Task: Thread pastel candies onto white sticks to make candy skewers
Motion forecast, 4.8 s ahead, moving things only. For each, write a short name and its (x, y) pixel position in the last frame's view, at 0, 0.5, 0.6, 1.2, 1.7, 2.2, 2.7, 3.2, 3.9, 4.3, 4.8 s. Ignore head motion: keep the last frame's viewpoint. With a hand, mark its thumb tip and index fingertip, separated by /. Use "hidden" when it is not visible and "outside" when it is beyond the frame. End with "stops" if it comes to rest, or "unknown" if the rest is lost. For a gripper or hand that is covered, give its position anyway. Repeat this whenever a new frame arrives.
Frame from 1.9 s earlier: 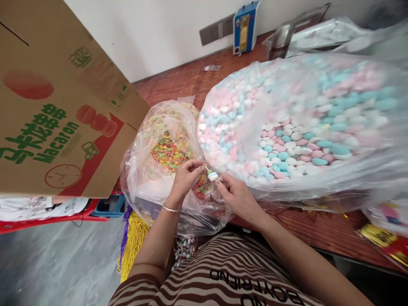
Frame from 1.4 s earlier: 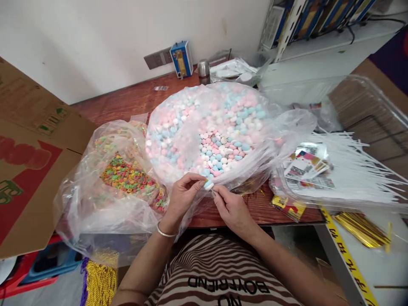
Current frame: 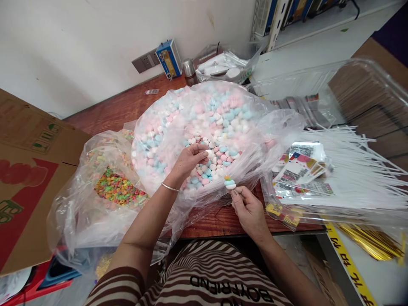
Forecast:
white stick with pastel candy (skewer): (231, 186) (231, 187) (231, 186) (232, 185) (217, 185) (203, 195) (201, 197) (194, 195) (153, 206) (153, 202) (146, 202)
small colourful ring candy: (228, 178) (228, 179) (228, 179) (229, 178) (213, 177) (199, 188) (197, 190) (191, 187) (149, 202) (149, 198) (142, 198)
blue and white macaron candy: (209, 153) (222, 157) (222, 154) (223, 147) (203, 170) (185, 173) (188, 176) (187, 179) (146, 198) (147, 194) (138, 194)
left hand: (211, 153)/(209, 150) (225, 155)/(223, 154) (222, 155)/(224, 152) (223, 151)/(223, 147) (206, 177)/(206, 166) (189, 179)/(186, 169) (191, 182)/(190, 172) (188, 185)/(189, 176) (120, 184)/(126, 181) (118, 181)/(121, 181) (117, 183)/(120, 182)
right hand: (232, 192)/(230, 198) (233, 192)/(230, 198) (232, 192)/(230, 197) (234, 191)/(232, 197) (219, 193)/(218, 199) (207, 204)/(207, 211) (204, 205)/(207, 215) (196, 201)/(200, 211) (156, 211)/(162, 219) (155, 207)/(160, 214) (148, 207)/(154, 214)

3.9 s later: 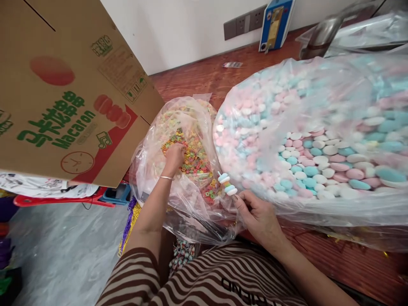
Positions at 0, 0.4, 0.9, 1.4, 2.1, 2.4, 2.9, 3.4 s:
white stick with pastel candy (skewer): (231, 190) (229, 185) (223, 182) (231, 187) (233, 189) (232, 188) (233, 189) (271, 194)
small colourful ring candy: (227, 184) (225, 179) (219, 176) (227, 181) (228, 182) (227, 182) (228, 184) (267, 185)
blue and white macaron candy: (224, 178) (222, 174) (216, 170) (223, 175) (226, 177) (224, 176) (225, 177) (263, 177)
small yellow ring candy: hidden hidden (195, 155) (214, 167) (218, 171) (215, 167) (221, 170) (258, 169)
left hand: (184, 151)/(188, 150) (180, 148)/(183, 148) (194, 150)/(192, 149) (216, 169)/(212, 168) (219, 173)/(215, 170) (216, 168)/(214, 166) (221, 169)/(217, 170) (255, 163)/(268, 170)
right hand: (236, 198)/(239, 209) (233, 192)/(235, 202) (228, 189)/(230, 199) (236, 196)/(236, 206) (239, 199)/(242, 209) (238, 198)/(238, 207) (238, 198)/(239, 208) (278, 210)/(265, 200)

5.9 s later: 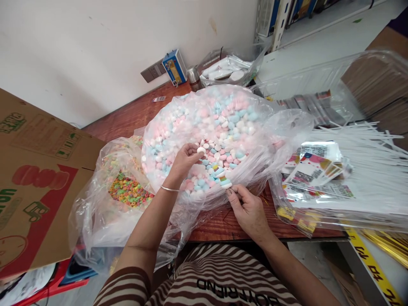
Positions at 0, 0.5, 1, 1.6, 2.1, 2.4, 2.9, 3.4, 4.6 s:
white stick with pastel candy (skewer): (226, 184) (214, 189) (211, 190) (211, 191) (207, 191) (201, 198) (201, 213) (212, 220) outside
small colourful ring candy: (223, 178) (210, 184) (208, 184) (208, 185) (205, 184) (198, 192) hidden hidden outside
blue and white macaron candy: (220, 173) (207, 180) (206, 179) (206, 180) (203, 179) (195, 186) (196, 202) (205, 207) outside
small yellow ring candy: (217, 167) (202, 175) (202, 175) (201, 175) (200, 175) (193, 181) hidden hidden outside
white and pink macaron candy: (201, 150) (196, 167) (197, 169) (197, 169) (197, 171) (190, 176) (191, 190) (198, 193) outside
left hand: (204, 153)/(201, 149) (200, 173)/(199, 163) (201, 173)/(199, 167) (202, 174)/(199, 167) (199, 172)/(199, 168) (187, 170)/(189, 170) (187, 190)/(194, 190) (193, 195)/(202, 193) (310, 164)/(309, 157)
right hand: (229, 191)/(228, 199) (217, 196)/(220, 206) (213, 196)/(217, 207) (212, 197)/(217, 208) (209, 197)/(213, 208) (205, 206)/(204, 210) (204, 219)/(205, 222) (216, 229)/(215, 229) (389, 165)/(373, 158)

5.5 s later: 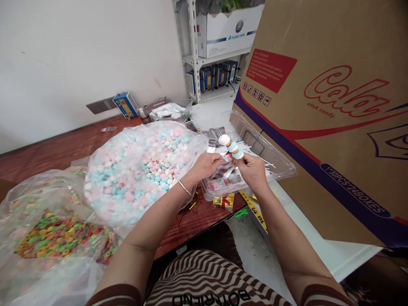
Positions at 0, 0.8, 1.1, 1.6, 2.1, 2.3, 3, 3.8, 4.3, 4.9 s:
white stick with pastel candy (skewer): (238, 154) (174, 199) (158, 208) (146, 211) (148, 197) (149, 195) (155, 194) (155, 197) (162, 213) (166, 213)
small colourful ring candy: (235, 150) (175, 191) (158, 201) (144, 205) (145, 193) (146, 191) (151, 190) (153, 192) (158, 211) (162, 211)
blue and white macaron candy: (232, 147) (176, 185) (158, 196) (141, 200) (141, 188) (144, 186) (147, 186) (150, 188) (153, 208) (157, 209)
small yellow ring candy: (228, 144) (177, 179) (158, 190) (138, 195) (139, 183) (141, 181) (144, 183) (147, 184) (149, 207) (151, 208)
white and pink macaron candy: (224, 139) (178, 174) (158, 182) (134, 188) (136, 177) (138, 175) (140, 177) (144, 179) (143, 207) (145, 207)
clear printed candy wrapper: (217, 151) (143, 207) (121, 224) (113, 230) (124, 218) (126, 215) (124, 211) (133, 210) (125, 210) (119, 211)
left hand: (225, 162)/(223, 167) (128, 208)/(139, 193) (127, 219)/(122, 216) (127, 224)/(130, 223) (132, 211)/(134, 215) (130, 208)/(132, 216) (122, 202)/(127, 212) (139, 204)/(143, 209) (123, 203)/(134, 209) (125, 203)/(127, 209)
right hand: (235, 157)/(234, 163) (150, 211)/(157, 211) (134, 225)/(141, 222) (132, 226)/(137, 221) (135, 215)/(141, 208) (137, 210)/(141, 207) (147, 205)/(153, 208) (142, 209)/(150, 209) (164, 216)/(168, 224) (171, 218)/(168, 210)

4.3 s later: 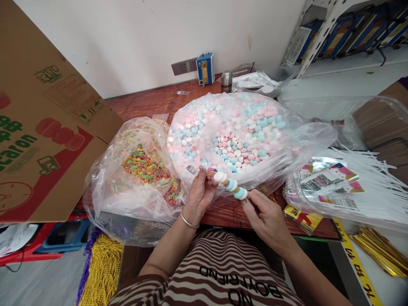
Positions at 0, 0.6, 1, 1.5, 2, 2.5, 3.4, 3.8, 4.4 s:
white stick with pastel candy (skewer): (240, 194) (243, 195) (242, 197) (246, 197) (249, 195) (243, 193) (231, 197) (233, 192) (229, 190)
blue and white macaron candy: (231, 184) (233, 187) (232, 187) (234, 187) (239, 185) (233, 182) (223, 187) (225, 182) (224, 178)
clear printed candy wrapper: (201, 173) (198, 171) (200, 172) (202, 172) (206, 172) (212, 169) (210, 163) (205, 164) (212, 163)
left hand: (203, 165)/(206, 174) (207, 166)/(201, 172) (207, 165)/(203, 174) (211, 164)/(207, 173) (213, 168)/(208, 175) (216, 162)/(212, 165) (222, 163)/(226, 167) (215, 158)/(216, 153) (220, 161)/(229, 165)
right hand: (243, 198)/(243, 207) (250, 203)/(245, 194) (249, 206)/(241, 207) (256, 207)/(250, 201) (258, 202)/(251, 204) (251, 202)/(247, 204) (236, 202)/(231, 211) (239, 200)/(233, 203) (236, 197)/(229, 204)

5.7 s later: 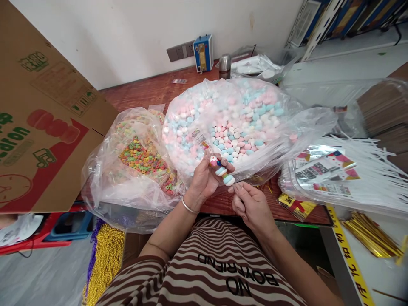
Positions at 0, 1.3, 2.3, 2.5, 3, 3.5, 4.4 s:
left hand: (210, 148)/(218, 161) (210, 144)/(213, 144) (211, 149)/(218, 157) (213, 148)/(222, 157) (216, 148)/(219, 143) (212, 146)/(217, 147) (220, 152)/(225, 153)
right hand: (235, 184)/(230, 193) (233, 184)/(226, 191) (232, 190)/(231, 187) (231, 192)/(229, 197) (233, 190)/(231, 194) (233, 188)/(226, 194) (233, 185)/(233, 184)

